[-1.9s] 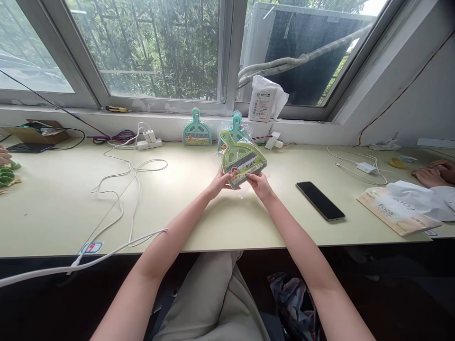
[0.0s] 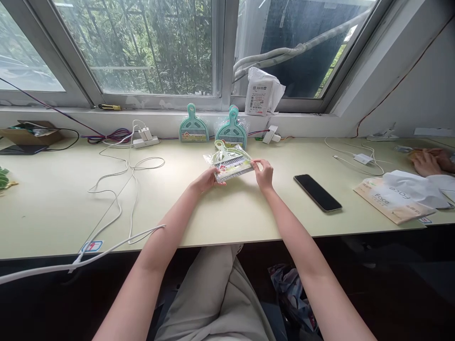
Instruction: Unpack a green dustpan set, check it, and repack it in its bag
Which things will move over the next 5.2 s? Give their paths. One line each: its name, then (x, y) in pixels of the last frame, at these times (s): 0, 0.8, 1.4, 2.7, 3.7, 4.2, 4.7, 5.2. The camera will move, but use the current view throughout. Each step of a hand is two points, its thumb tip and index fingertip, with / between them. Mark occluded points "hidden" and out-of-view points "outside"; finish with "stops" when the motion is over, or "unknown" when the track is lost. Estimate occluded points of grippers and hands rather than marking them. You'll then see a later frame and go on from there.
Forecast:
green dustpan set in clear plastic bag: (230, 162) (234, 161) (234, 161) (240, 154) (236, 152) stops
left hand: (220, 173)/(226, 169) (226, 175)/(228, 169) (226, 177)/(227, 167) (230, 166)/(232, 169) (223, 165)/(221, 161) (221, 166)/(218, 163) (227, 167)/(221, 161) (223, 166)/(220, 162)
right hand: (253, 162)/(251, 163) (255, 162)/(254, 162) (252, 165)/(252, 160) (258, 164)/(259, 159) (255, 163)/(256, 159) (243, 168)/(253, 157) (247, 165)/(253, 158) (250, 165)/(252, 158)

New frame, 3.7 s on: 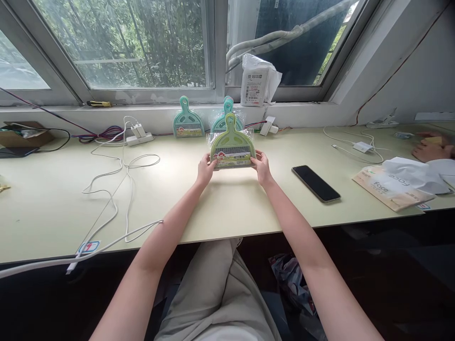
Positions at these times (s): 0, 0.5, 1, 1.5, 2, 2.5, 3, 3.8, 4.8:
green dustpan set in clear plastic bag: (232, 146) (232, 147) (232, 147) (231, 147) (231, 147) (233, 147) (233, 147) (228, 150) (184, 133)
left hand: (218, 160)/(217, 155) (217, 160)/(213, 157) (223, 161)/(217, 156) (218, 160)/(215, 156) (219, 159)/(217, 159) (217, 161)/(217, 158) (218, 159)/(217, 159) (208, 161)/(209, 163) (173, 163)/(172, 155)
right hand: (251, 156)/(253, 152) (239, 161)/(249, 150) (243, 159)/(250, 151) (246, 158)/(249, 151) (246, 158)/(249, 151) (248, 157)/(250, 151) (248, 157)/(251, 151) (244, 162)/(242, 162) (200, 143)/(200, 140)

